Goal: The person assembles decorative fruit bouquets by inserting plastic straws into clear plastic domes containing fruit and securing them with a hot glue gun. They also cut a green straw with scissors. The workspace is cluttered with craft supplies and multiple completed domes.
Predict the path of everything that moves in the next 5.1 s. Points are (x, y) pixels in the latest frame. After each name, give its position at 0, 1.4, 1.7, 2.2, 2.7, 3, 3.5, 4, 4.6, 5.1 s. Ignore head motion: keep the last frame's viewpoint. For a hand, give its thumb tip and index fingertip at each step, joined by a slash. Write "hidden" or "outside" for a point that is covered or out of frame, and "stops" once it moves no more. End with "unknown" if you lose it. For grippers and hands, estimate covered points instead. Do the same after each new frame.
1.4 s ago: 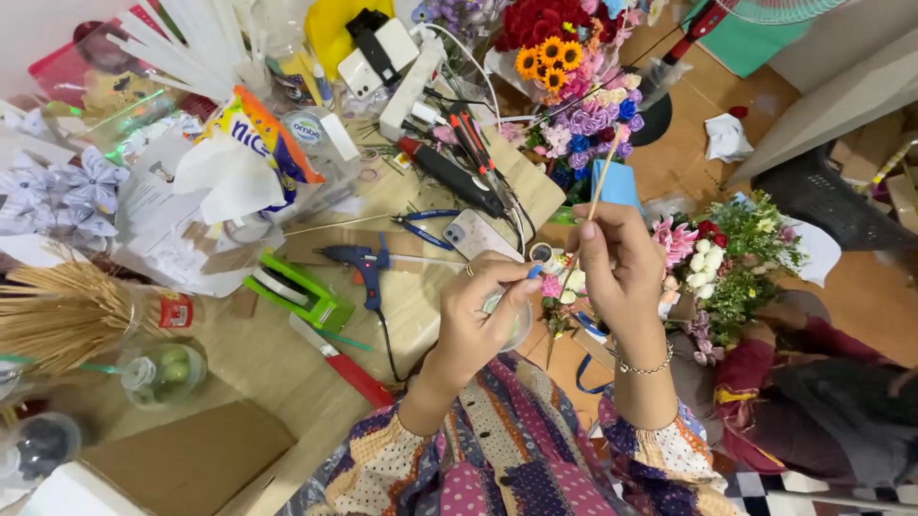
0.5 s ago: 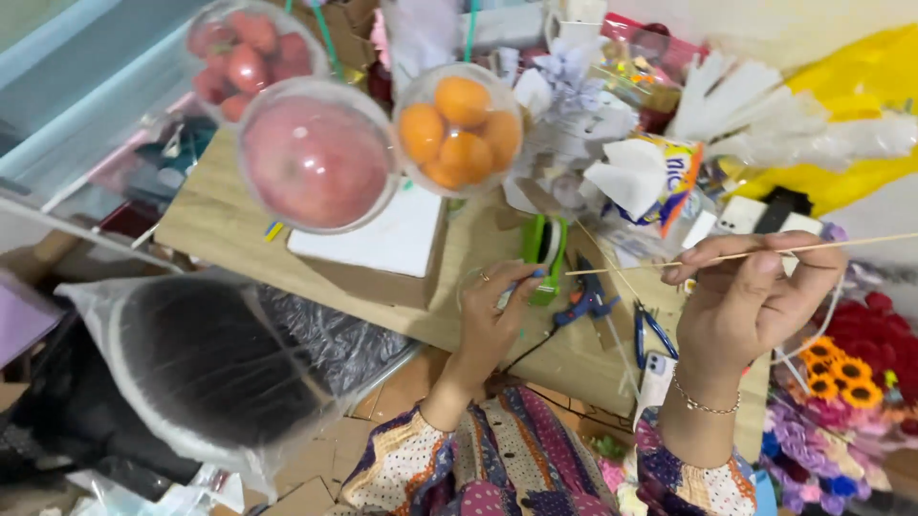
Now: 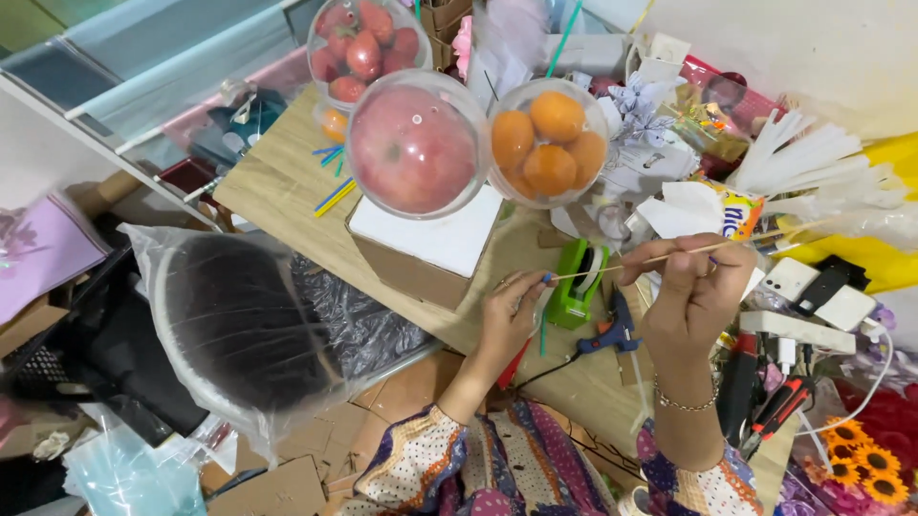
clear dome with green fruit on blue straw: (511, 298) (506, 298) (500, 300) (541, 304) (524, 300) (510, 302) (495, 310) (480, 318) (487, 328) (492, 338)
wooden skewer: (639, 291) (639, 291) (639, 291) (671, 338) (689, 355) (735, 346) (654, 291) (632, 274) (606, 251) (575, 257)
left hand: (541, 285)/(552, 274) (532, 286)/(548, 278) (528, 288)/(543, 278) (571, 302)/(581, 297) (552, 289)/(559, 284) (547, 294)/(554, 291) (529, 290)/(543, 283) (537, 294)/(543, 277) (534, 282)/(541, 262) (545, 294)/(547, 276)
right hand: (686, 257)/(691, 261) (660, 320)/(662, 312) (660, 322)/(660, 319) (671, 389)/(677, 348) (699, 409)/(698, 386) (779, 352)/(746, 341) (707, 284)/(682, 280) (644, 262)/(632, 264) (615, 231)/(616, 249) (562, 262)/(582, 264)

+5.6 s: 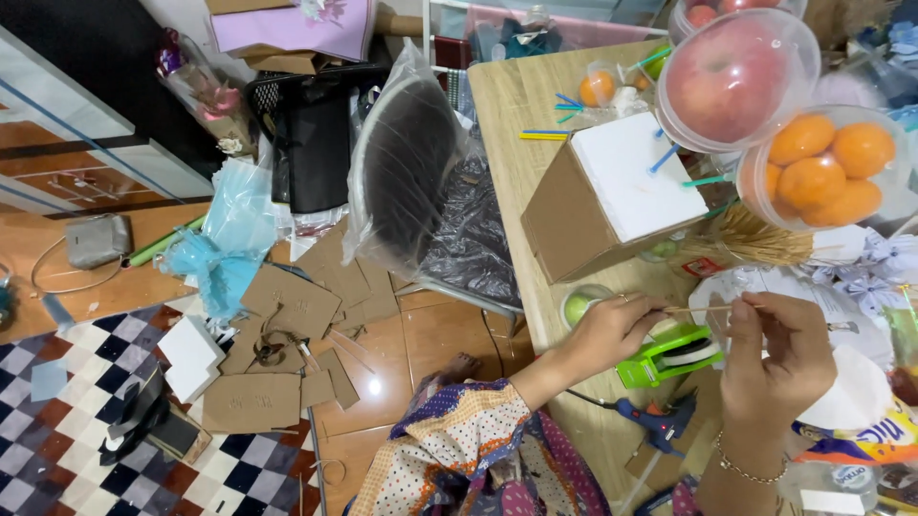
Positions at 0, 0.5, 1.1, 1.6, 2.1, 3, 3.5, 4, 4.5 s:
clear dome with green fruit on blue straw: (585, 310) (582, 308) (584, 305) (602, 303) (651, 315) (482, 323) (313, 333) (396, 311) (581, 334)
wooden skewer: (703, 308) (679, 307) (681, 298) (695, 325) (705, 366) (521, 274) (353, 299) (442, 271) (674, 336)
left hand: (661, 315)/(670, 306) (662, 314)/(670, 296) (663, 304)/(666, 298) (678, 329)/(687, 318) (695, 362)/(706, 362) (521, 280)/(513, 275) (350, 301)/(341, 302) (434, 281)/(428, 279) (660, 341)/(666, 336)
right hand: (749, 303)/(753, 302) (708, 304)/(713, 306) (709, 294)/(713, 295) (723, 323)/(729, 326) (740, 373)/(736, 373) (521, 255)/(513, 241) (360, 212)/(360, 174) (448, 232)/(423, 240) (697, 334)/(692, 335)

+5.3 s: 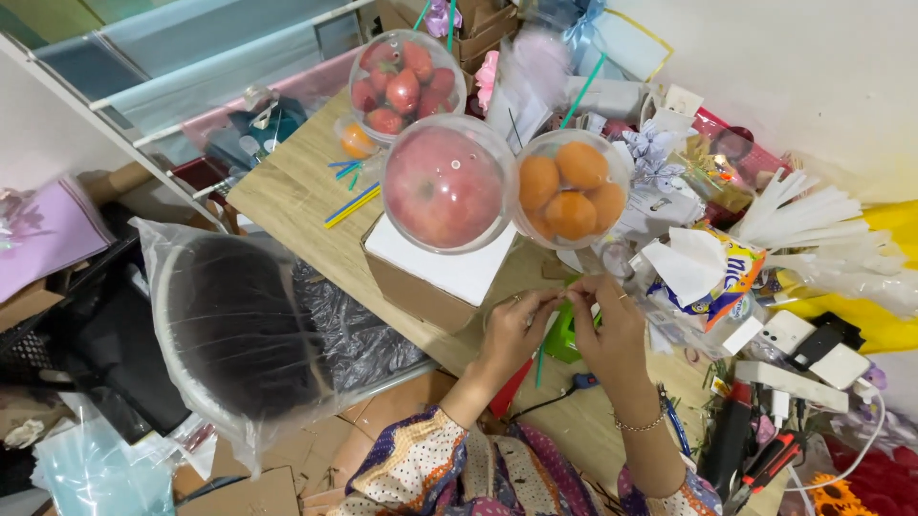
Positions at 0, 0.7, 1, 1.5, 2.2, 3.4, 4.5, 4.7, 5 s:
clear dome with green fruit on blue straw: (506, 315) (507, 317) (506, 314) (504, 320) (502, 322) (517, 324) (511, 327) (519, 322) (561, 311)
wooden skewer: hidden hidden hidden hidden hidden hidden hidden (541, 431) outside
left hand: (554, 300)/(561, 293) (560, 296)/(567, 288) (556, 299)/(568, 291) (556, 303)/(567, 294) (558, 312)/(568, 305) (553, 306)/(572, 295) (535, 339)/(538, 350) (536, 355)/(540, 358) (558, 387)/(563, 386)
right hand: (574, 289)/(572, 292) (568, 287)/(581, 280) (575, 284)/(579, 295) (568, 289)/(572, 294) (576, 293)/(579, 302) (566, 291)/(571, 288) (551, 386)/(548, 383) (576, 399)/(572, 402) (570, 368)/(551, 363)

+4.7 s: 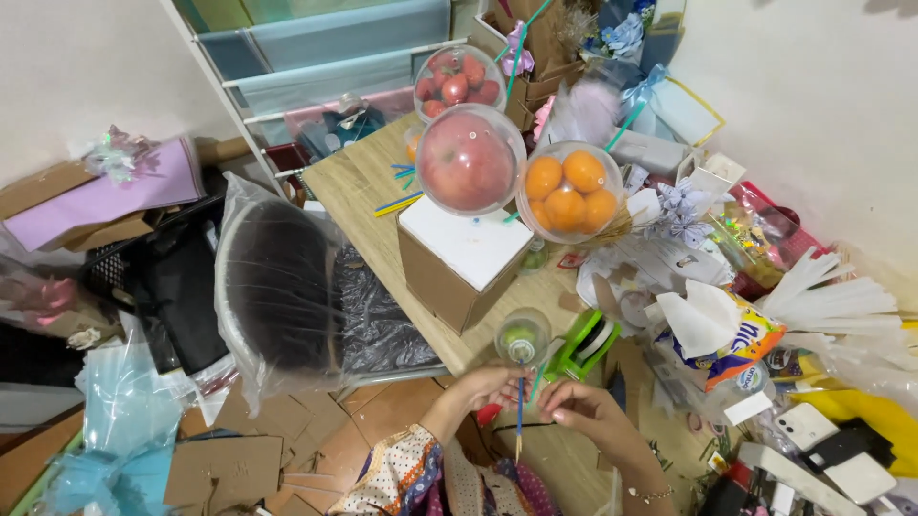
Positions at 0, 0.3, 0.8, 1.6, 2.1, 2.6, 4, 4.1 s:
clear dome with green fruit on blue straw: (522, 338) (562, 335) (620, 314) (560, 299) (588, 321) (745, 356) (766, 258) (767, 259)
wooden skewer: (518, 447) outside (504, 489) hidden hidden (503, 282) hidden hidden
left hand: (530, 373)/(534, 379) (543, 406)/(549, 408) (560, 402)/(565, 403) (375, 215)/(391, 218) (389, 244)/(400, 245) (446, 288)/(462, 286) (470, 268)/(483, 258) (469, 267)/(483, 259)
right hand: (551, 409)/(547, 413) (559, 390)/(543, 384) (578, 371)/(569, 367) (549, 341)/(540, 329) (566, 352)/(558, 341) (676, 337)/(722, 327) (639, 263)/(674, 245) (638, 263)/(677, 245)

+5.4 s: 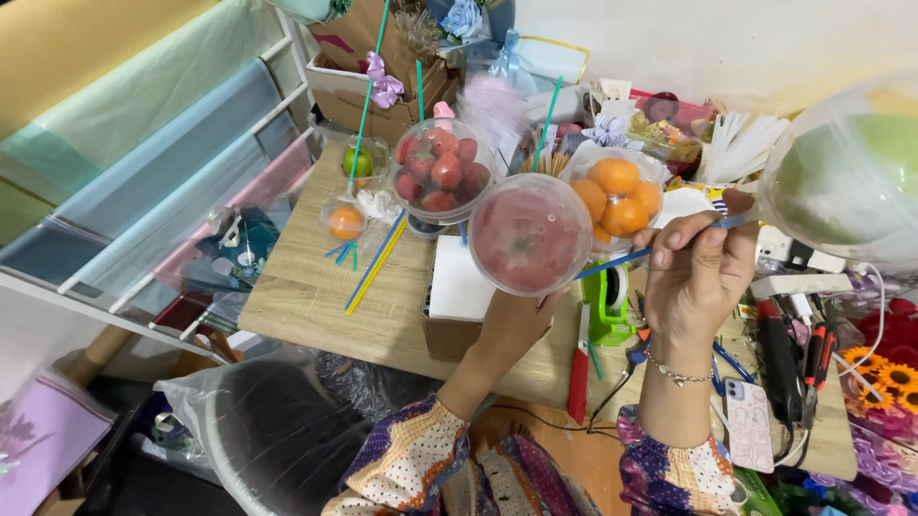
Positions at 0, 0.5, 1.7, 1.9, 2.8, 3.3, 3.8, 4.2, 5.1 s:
clear dome with green fruit on blue straw: (852, 178) (847, 192) (846, 192) (839, 187) (828, 194) (822, 195) (800, 192) (785, 206) (775, 209)
right hand: (715, 230)/(729, 197) (713, 237)/(717, 213) (724, 236)/(726, 214) (714, 235)/(714, 214) (691, 234)/(680, 226) (684, 236)/(674, 229) (671, 238)/(662, 232) (654, 245)/(645, 241) (647, 245)/(636, 243)

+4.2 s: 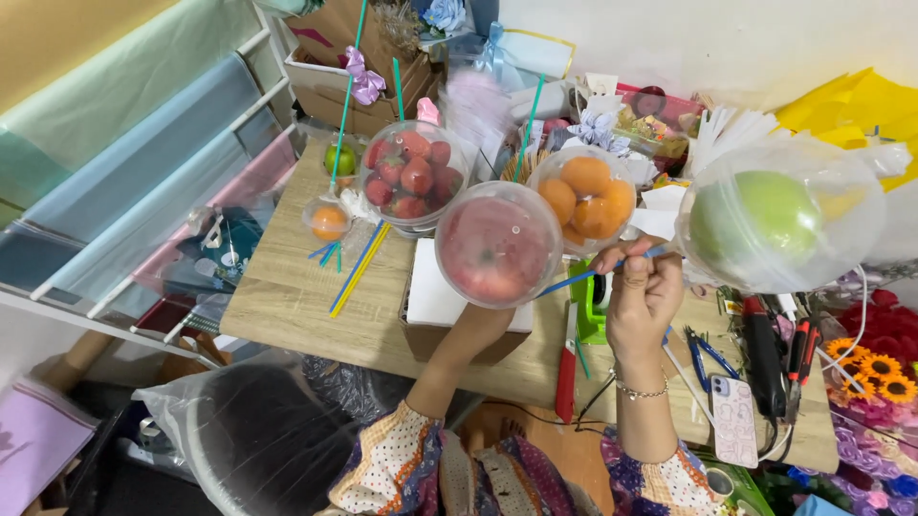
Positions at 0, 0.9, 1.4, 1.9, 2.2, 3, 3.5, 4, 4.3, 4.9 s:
clear dome with green fruit on blue straw: (772, 218) (761, 221) (755, 231) (738, 231) (624, 274) (652, 281) (657, 277) (659, 270) (658, 267) (667, 262)
left hand: (547, 296)/(546, 261) (553, 294)/(546, 258) (549, 298)/(542, 270) (538, 305)/(537, 281) (527, 300)/(534, 271) (523, 304)/(533, 277) (524, 305)/(539, 278) (506, 327)/(522, 306) (525, 315)/(521, 307) (524, 305)/(515, 306)
right hand: (640, 255)/(631, 251) (632, 256)/(621, 254) (626, 263)/(616, 261) (617, 264)/(604, 261) (548, 286)/(533, 298) (563, 291)/(554, 301) (567, 300)/(557, 293) (549, 307)/(559, 288) (540, 303)/(544, 297) (560, 295)/(550, 297)

